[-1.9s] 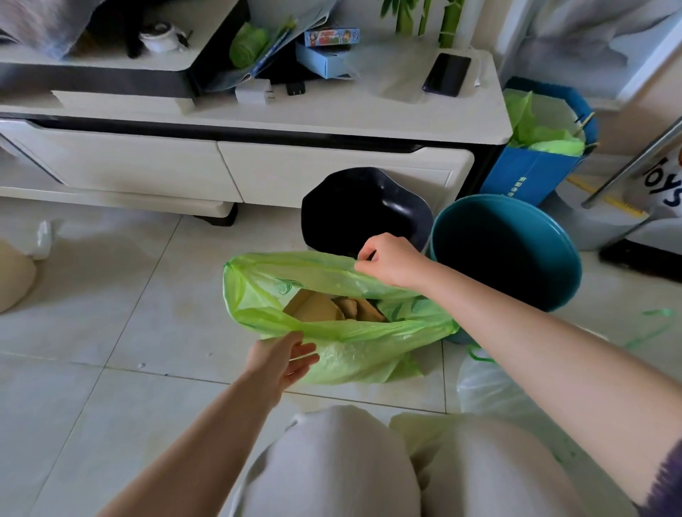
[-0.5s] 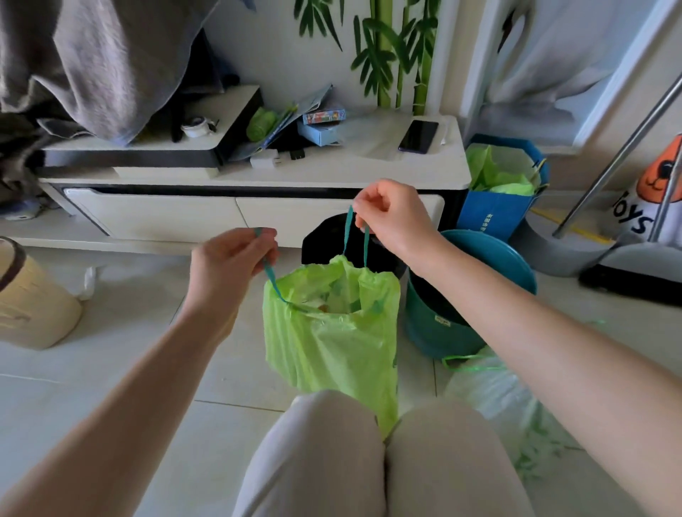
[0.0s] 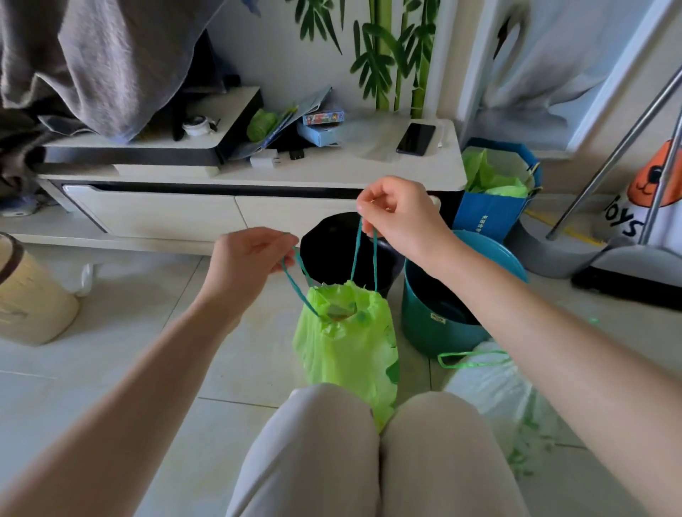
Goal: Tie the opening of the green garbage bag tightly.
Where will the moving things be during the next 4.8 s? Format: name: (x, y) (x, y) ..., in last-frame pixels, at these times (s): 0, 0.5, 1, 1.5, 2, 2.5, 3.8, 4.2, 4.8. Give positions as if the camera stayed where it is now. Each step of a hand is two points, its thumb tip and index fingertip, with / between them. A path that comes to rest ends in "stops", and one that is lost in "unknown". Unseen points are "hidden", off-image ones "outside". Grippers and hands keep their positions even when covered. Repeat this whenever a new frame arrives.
green drawstring garbage bag: (348, 344) (353, 346) (362, 348) (375, 358) (395, 353) (392, 363) (364, 363) (362, 358) (356, 348)
left hand: (288, 242)/(296, 244) (315, 235)/(320, 227) (363, 261)/(364, 236) (399, 306)/(388, 292) (406, 301)/(392, 297) (381, 307)/(372, 318) (346, 289)/(352, 314) (334, 283)/(350, 290) (322, 273)/(334, 281)
right hand: (362, 203)/(360, 208) (380, 210)/(397, 229) (371, 216)/(367, 234) (358, 233)/(346, 223) (364, 209)/(351, 201) (400, 208)/(390, 189) (359, 277)/(355, 282) (365, 271)/(362, 279) (372, 223)/(364, 230)

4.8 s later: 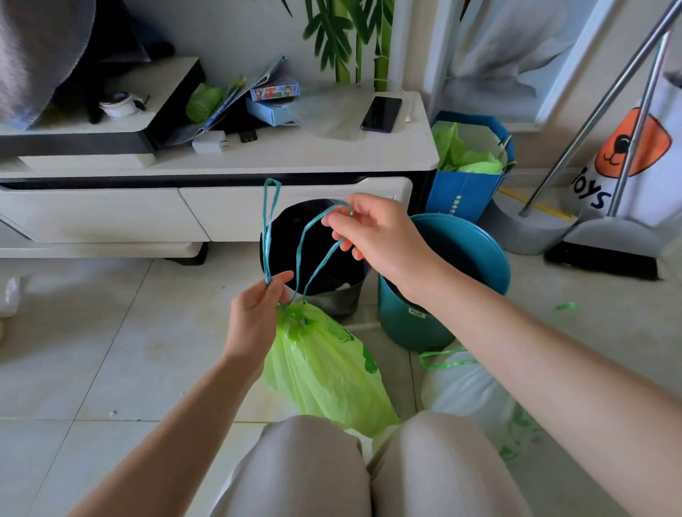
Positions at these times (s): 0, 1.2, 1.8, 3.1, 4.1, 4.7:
green drawstring garbage bag: (325, 366) (334, 379) (331, 383) (331, 380) (326, 377) (324, 379)
left hand: (281, 277)/(296, 285) (322, 302)/(331, 327) (317, 329)/(324, 316) (294, 324)/(288, 327) (288, 328)/(279, 331) (251, 371)/(255, 366)
right hand: (333, 216)/(325, 224) (324, 285)/(344, 313) (322, 323)/(311, 319) (303, 312)/(301, 309) (319, 299)/(315, 307) (387, 292)/(382, 295)

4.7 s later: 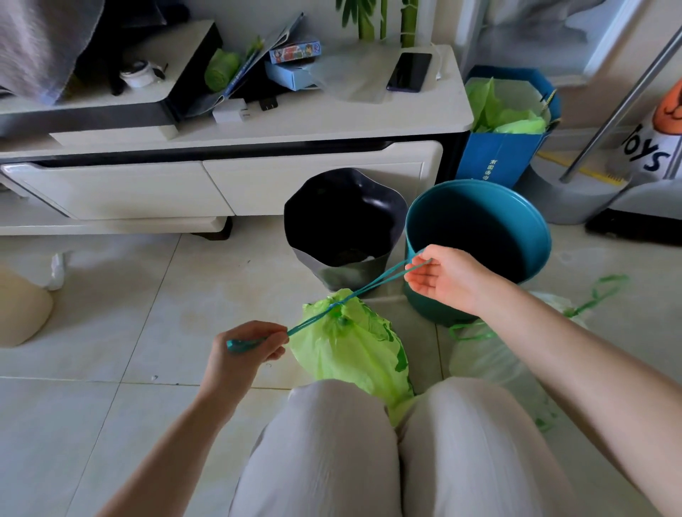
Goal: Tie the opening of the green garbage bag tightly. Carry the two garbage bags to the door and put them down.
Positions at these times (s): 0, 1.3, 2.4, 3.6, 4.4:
green drawstring garbage bag: (354, 348) (410, 357) (426, 355) (406, 338) (434, 262)
white garbage bag with green print: (511, 357) (511, 357) (538, 372) (539, 360) (555, 311)
left hand: (281, 339)/(285, 334) (446, 206)/(452, 214) (472, 222)/(485, 225) (481, 220)/(496, 220) (474, 204)/(485, 209)
right hand: (418, 261)/(413, 264) (456, 214)/(466, 206) (611, 249)/(606, 250) (558, 201)/(544, 204) (597, 193)/(604, 212)

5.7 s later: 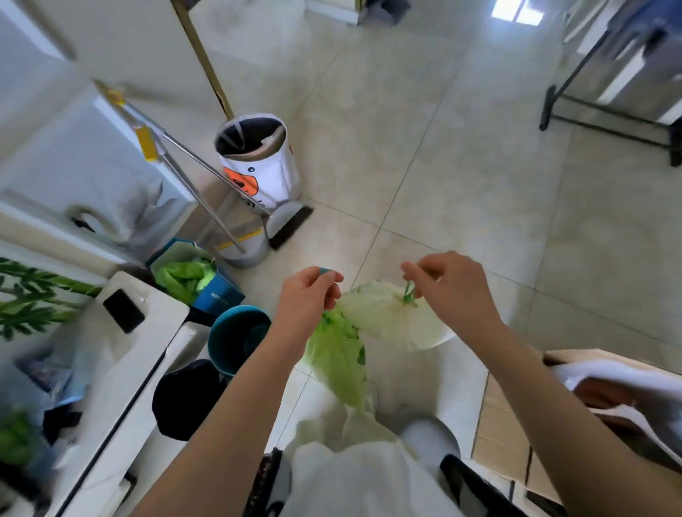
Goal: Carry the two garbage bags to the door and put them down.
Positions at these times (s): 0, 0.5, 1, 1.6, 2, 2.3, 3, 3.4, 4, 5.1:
green drawstring garbage bag: (337, 354) (413, 212) (500, 104) outside outside outside outside outside outside outside
white garbage bag with green print: (400, 314) (483, 234) (530, 142) outside outside outside outside outside outside outside
left hand: (332, 277)/(343, 283) (428, 148)/(442, 148) (543, 49)/(547, 61) outside outside outside outside outside outside outside
right hand: (405, 262)/(405, 282) (529, 164)/(511, 169) (611, 92)/(625, 102) outside outside outside outside outside outside outside

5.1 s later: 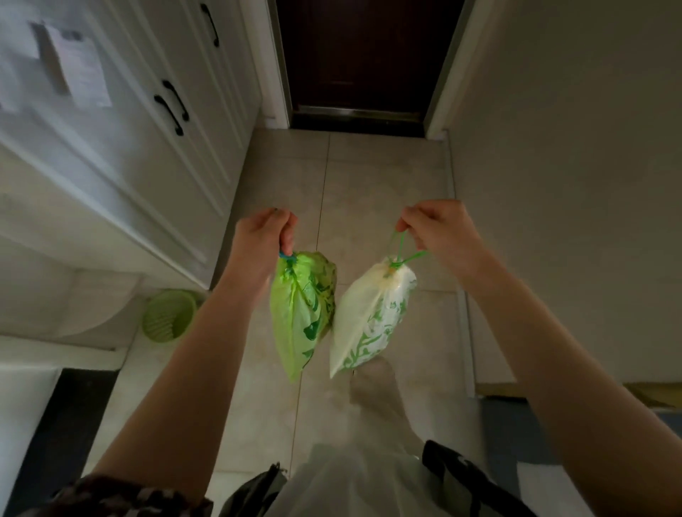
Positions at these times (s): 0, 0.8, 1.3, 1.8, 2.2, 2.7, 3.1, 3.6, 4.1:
green drawstring garbage bag: (302, 309) (309, 70) (313, 6) outside (295, 5) (291, 31) (295, 55) (292, 68) (278, 63)
white garbage bag with green print: (372, 314) (354, 75) (349, 3) outside outside (311, 16) (318, 44) (312, 57) (299, 62)
left hand: (285, 214)/(294, 227) (303, 15)/(307, 28) outside outside outside/(285, 1) (280, 30)/(281, 34) (282, 54)/(283, 57) (275, 61)/(278, 61) (255, 44)/(258, 47)
right hand: (402, 209)/(395, 231) (362, 10)/(368, 22) outside outside outside outside/(322, 3) (320, 29)/(323, 33) (301, 43)/(302, 43) (281, 34)/(280, 37)

